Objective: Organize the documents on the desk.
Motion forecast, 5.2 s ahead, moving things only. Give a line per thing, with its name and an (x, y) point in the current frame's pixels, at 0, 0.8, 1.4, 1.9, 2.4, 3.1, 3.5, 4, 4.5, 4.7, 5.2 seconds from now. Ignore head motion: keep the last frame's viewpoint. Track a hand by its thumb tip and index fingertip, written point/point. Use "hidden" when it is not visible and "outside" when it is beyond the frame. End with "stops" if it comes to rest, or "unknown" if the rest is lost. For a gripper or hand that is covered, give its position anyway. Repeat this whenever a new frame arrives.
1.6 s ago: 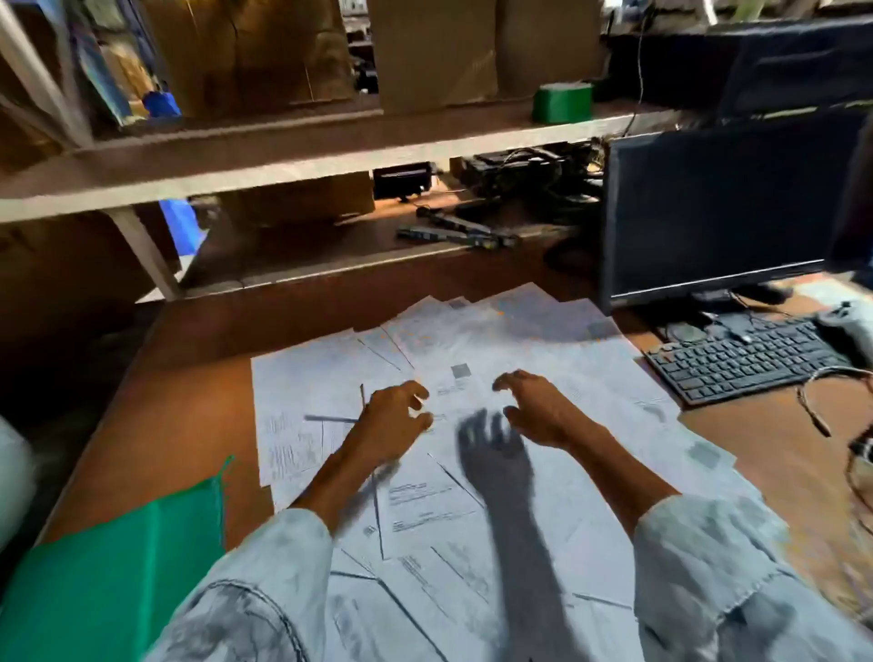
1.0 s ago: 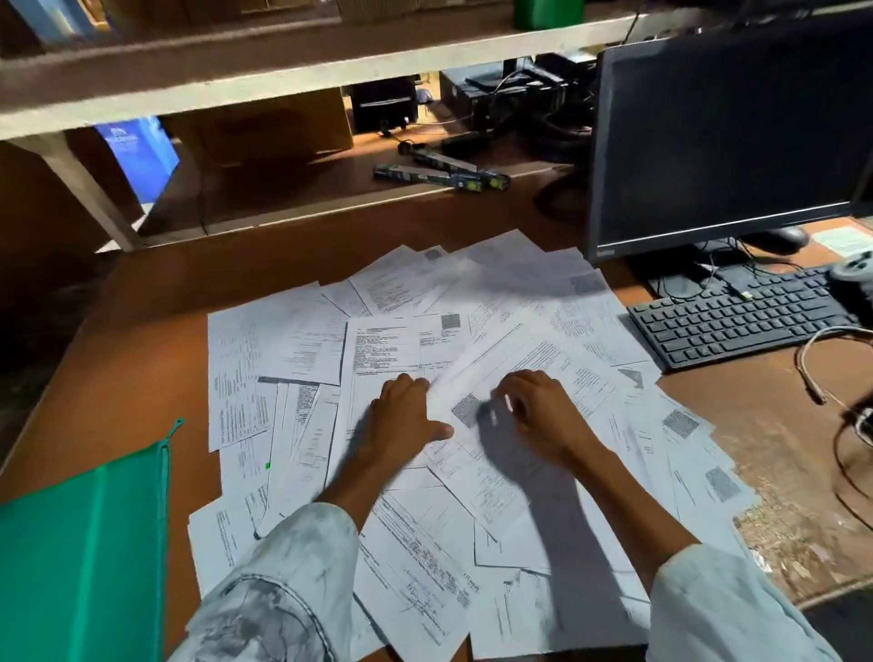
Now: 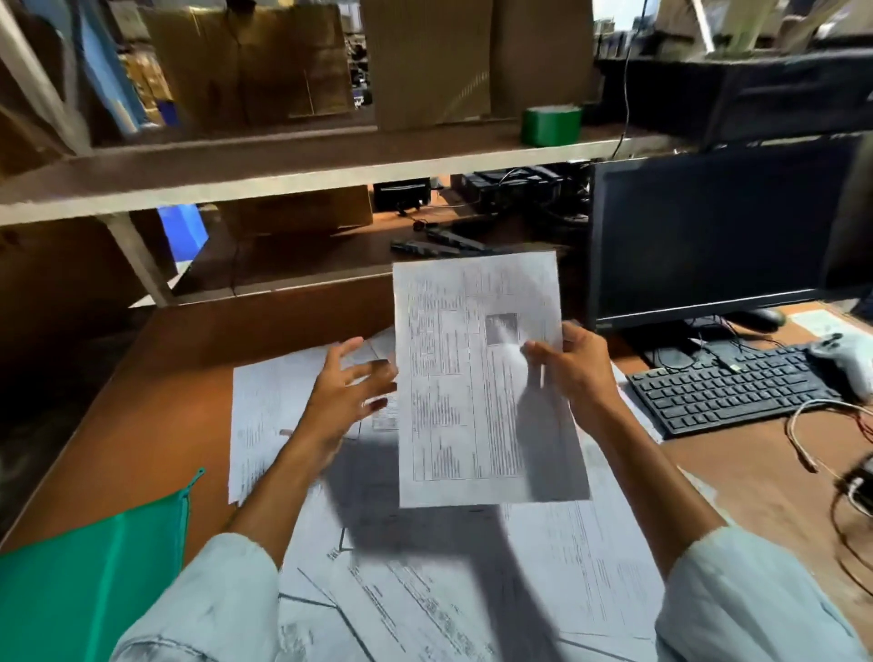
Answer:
stack of printed documents: (484, 379) (336, 511) (338, 524) (351, 523) (349, 540) (381, 548) (384, 534) (380, 531) (379, 516) stops
printed invoice sheet: (420, 432) (420, 432) (420, 432) (430, 457) (350, 530) (356, 568) hidden hidden hidden hidden hidden
printed form sheet: hidden hidden hidden hidden hidden hidden (473, 421) (473, 421) (475, 417) (499, 398) (503, 476)
left hand: (394, 362)/(367, 337) (304, 465)/(305, 432) (318, 477)/(315, 444) (313, 482)/(311, 452) (315, 484)/(324, 461) (344, 512)/(300, 447) (345, 501)/(339, 459) (343, 505)/(335, 463) (332, 501)/(324, 461) (335, 500)/(331, 461) (337, 497)/(333, 463)
right hand: (524, 342)/(531, 331) (488, 445)/(483, 436) (452, 430)/(483, 402) (458, 425)/(465, 382) (457, 459)/(447, 435) (451, 473)/(462, 459) (497, 417)/(525, 410) (487, 435)/(521, 407) (519, 427)/(511, 418) (555, 409)/(557, 392) (565, 485)/(548, 465)

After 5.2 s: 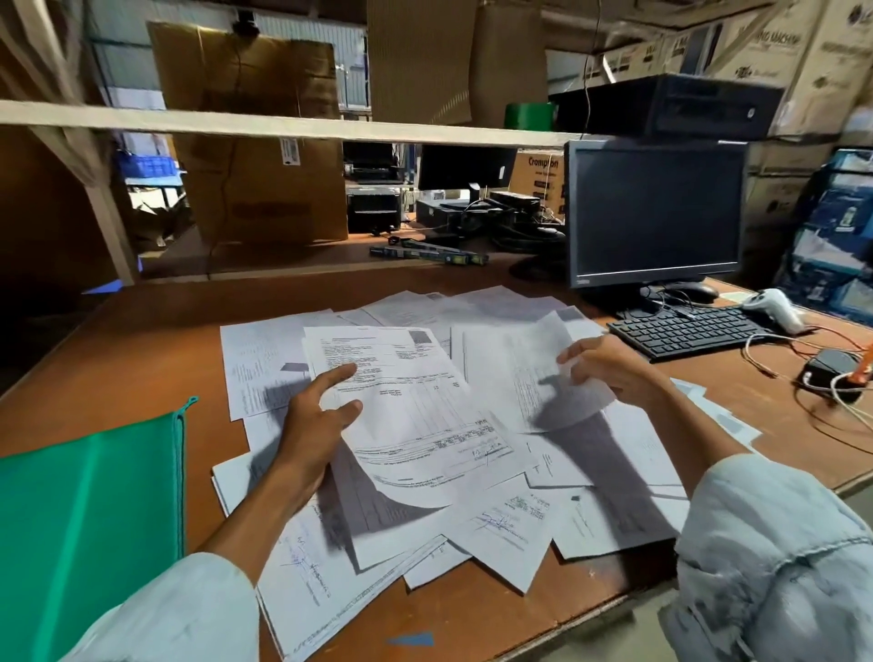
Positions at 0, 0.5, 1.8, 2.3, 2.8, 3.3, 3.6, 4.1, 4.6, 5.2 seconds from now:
stack of printed documents: (406, 420) (412, 432) (422, 418) (411, 427) (416, 424) (413, 413) (421, 388) (439, 401) (447, 421) (436, 428)
printed form sheet: (525, 371) (539, 284) hidden hidden hidden hidden hidden hidden hidden hidden
printed form sheet with QR code: (600, 444) (600, 444) (600, 444) (606, 326) (433, 391) hidden hidden hidden hidden hidden
printed invoice sheet: hidden hidden hidden hidden hidden (593, 432) (593, 432) (593, 432) (589, 424) (600, 290)
left hand: (359, 402)/(358, 362) (363, 412)/(360, 363) (365, 399)/(371, 359) (365, 400)/(368, 368) (336, 362)/(369, 363) (368, 403)/(368, 359) (367, 383)/(365, 337) (385, 390)/(377, 338) (397, 402)/(393, 354) (397, 411)/(398, 373)
right hand: (579, 383)/(561, 369) (573, 271)/(556, 242) (600, 401)/(615, 387) (627, 276)/(612, 238) (482, 383)/(477, 371) (485, 364)/(496, 355) (595, 385)/(645, 375) (586, 391)/(640, 415) (600, 405)/(631, 408) (654, 281)/(642, 245)

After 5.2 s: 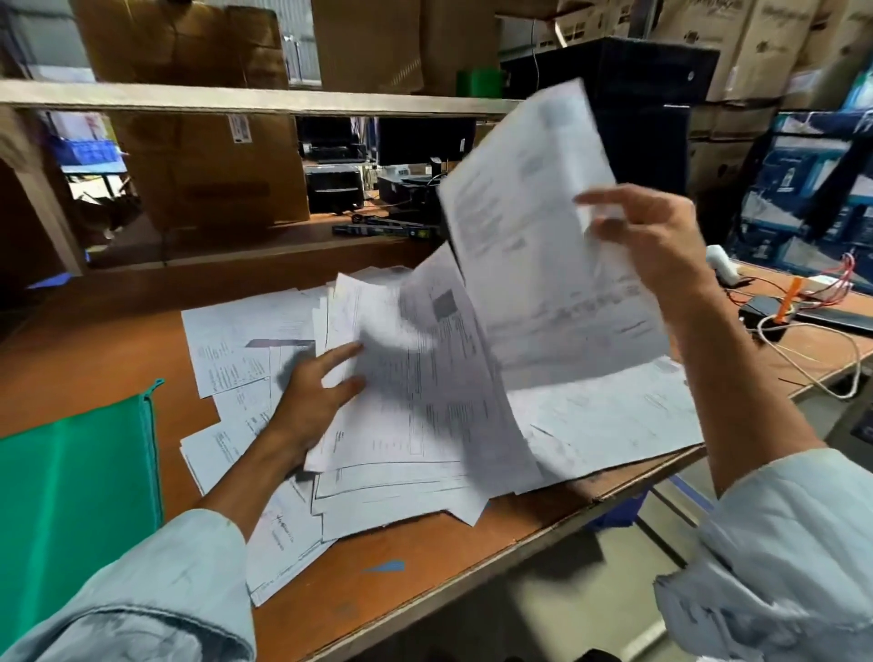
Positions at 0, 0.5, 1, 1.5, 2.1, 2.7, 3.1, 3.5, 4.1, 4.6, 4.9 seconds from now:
stack of printed documents: (402, 389) (374, 387) (407, 378) (405, 375) (400, 374) (407, 379) (404, 391) (403, 384) stops
printed invoice sheet: (546, 246) (442, 357) hidden hidden hidden hidden hidden hidden hidden hidden hidden
printed invoice sheet: hidden hidden (512, 379) (512, 379) (509, 375) (544, 281) (410, 373) hidden hidden hidden hidden
left hand: (364, 375)/(362, 340) (327, 330)/(357, 332) (365, 383)/(350, 325) (361, 378)/(351, 328) (357, 361)/(357, 335) (365, 383)/(364, 334) (359, 360)/(366, 345) (365, 378)/(346, 318) (363, 381)/(365, 337) stops
right hand: (592, 234)/(579, 200) (467, 347)/(460, 327) (511, 342)/(534, 346) (523, 346)/(554, 367) (521, 375)/(512, 345) (533, 294)/(539, 276) (437, 356)/(433, 340) (528, 335)/(556, 326) (584, 342)/(577, 334) (579, 357)/(581, 338) (557, 330)/(558, 330)

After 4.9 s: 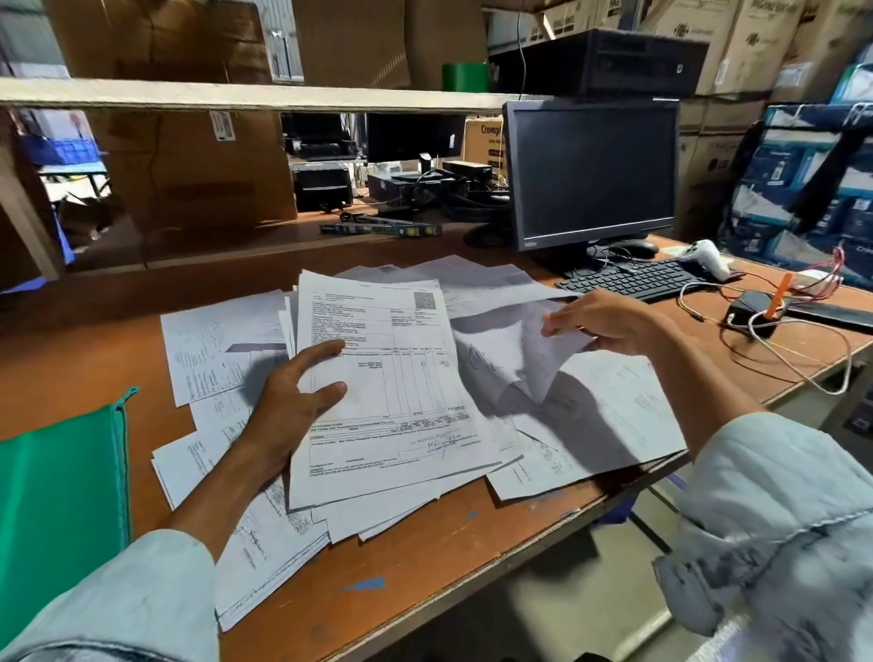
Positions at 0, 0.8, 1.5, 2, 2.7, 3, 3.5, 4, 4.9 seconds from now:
stack of printed documents: (386, 386) (379, 384) (389, 384) (387, 381) (378, 377) (378, 383) (387, 410) (379, 388) (366, 389)
printed form sheet: (516, 348) (480, 326) hidden hidden hidden hidden hidden hidden hidden
printed invoice sheet: hidden hidden (494, 382) (494, 382) (486, 324) (506, 263) (389, 342) hidden hidden
left hand: (343, 386)/(345, 341) (344, 378)/(344, 339) (341, 386)/(344, 337) (341, 385)/(348, 344) (331, 380)/(339, 340) (330, 382)/(336, 341) (303, 340)/(335, 344) (336, 383)/(290, 311) (314, 377)/(304, 327)
right hand: (545, 330)/(546, 331) (499, 324)/(487, 305) (487, 335)/(499, 332) (472, 356)/(496, 345) (510, 295)/(519, 271) (514, 283)/(525, 233) (445, 363)/(437, 345) (458, 355)/(454, 332) (552, 327)/(543, 317)

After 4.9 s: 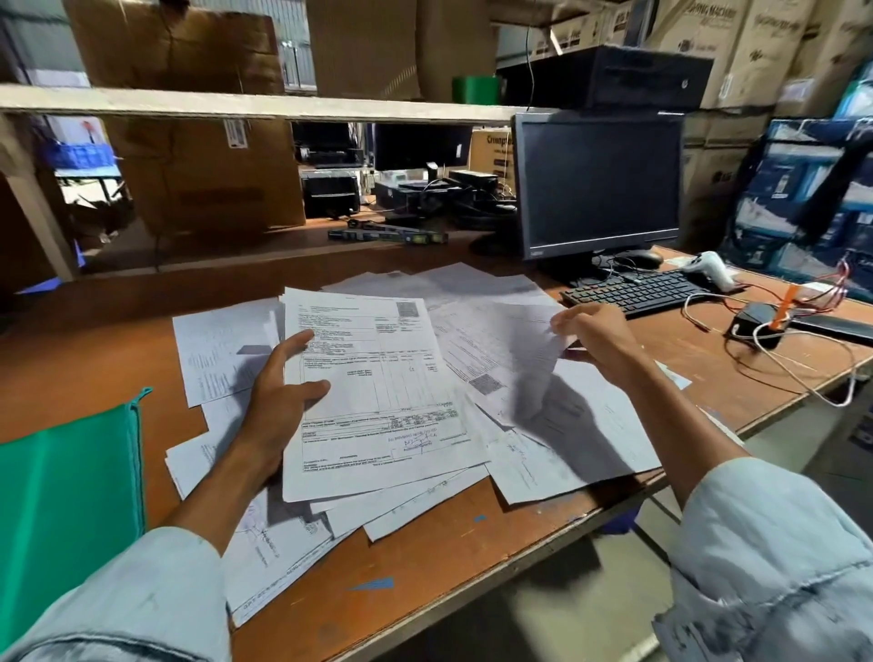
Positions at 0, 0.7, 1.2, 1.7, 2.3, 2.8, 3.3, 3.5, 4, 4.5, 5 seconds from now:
stack of printed documents: (375, 393) (378, 393) (362, 396) (376, 391) (375, 374) (393, 383) (395, 381) (397, 388) (397, 386) (387, 392) (397, 398)
printed form sheet with QR code: (498, 352) (541, 210) (439, 374) (399, 378) hidden hidden hidden hidden hidden hidden hidden
printed invoice sheet: hidden hidden hidden hidden hidden hidden (580, 393) (580, 393) (563, 353) (547, 246) (401, 378)
left hand: (325, 380)/(315, 331) (328, 379)/(321, 331) (328, 363)/(342, 339) (338, 366)/(307, 305) (340, 369)/(319, 319) (354, 383)/(335, 326) (355, 383)/(339, 321) (358, 386)/(342, 327) (356, 388)/(341, 327) (358, 389)/(343, 331) (316, 343)/(354, 345)
right hand: (559, 335)/(550, 325) (633, 221)/(618, 203) (459, 280)/(442, 296) (404, 327)/(403, 300) (427, 344)/(424, 306) (434, 343)/(427, 321) (570, 362)/(613, 363) (568, 356)/(604, 376) (601, 338)/(577, 304) (586, 205)/(581, 172) (440, 344)/(434, 334)

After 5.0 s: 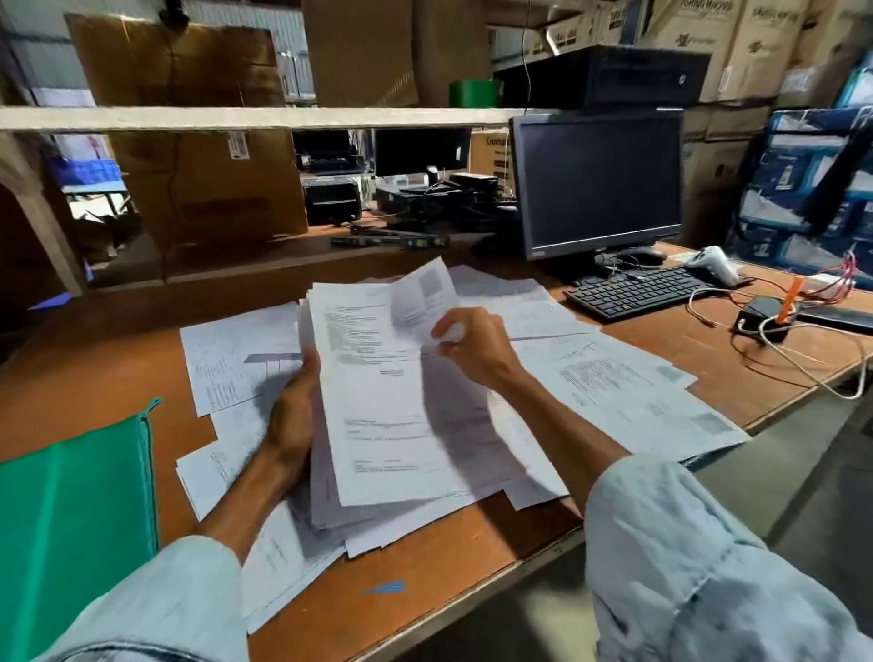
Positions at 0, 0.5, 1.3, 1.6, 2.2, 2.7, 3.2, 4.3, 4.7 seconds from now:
stack of printed documents: (402, 403) (406, 388) (434, 402) (428, 400) (425, 400) (426, 404) stops
printed invoice sheet: (628, 403) (628, 403) (628, 403) (628, 403) (620, 394) (613, 381) (563, 354) hidden hidden
printed invoice sheet: hidden hidden hidden hidden hidden hidden hidden (577, 400) (580, 375)
left hand: (321, 351)/(359, 351) (360, 380)/(322, 307) (376, 386)/(376, 334) (374, 388)/(377, 335) (376, 392)/(379, 339) (373, 393)/(373, 339) (372, 385)/(380, 347) (377, 396)/(382, 358) (375, 400)/(378, 360)
right hand: (444, 347)/(438, 337) (526, 350)/(542, 331) (625, 427)/(699, 413) (629, 421)/(703, 412) (646, 430)/(657, 422) (626, 378)/(618, 345) (550, 336)/(550, 308) (589, 377)/(635, 391) (611, 375)/(587, 309)

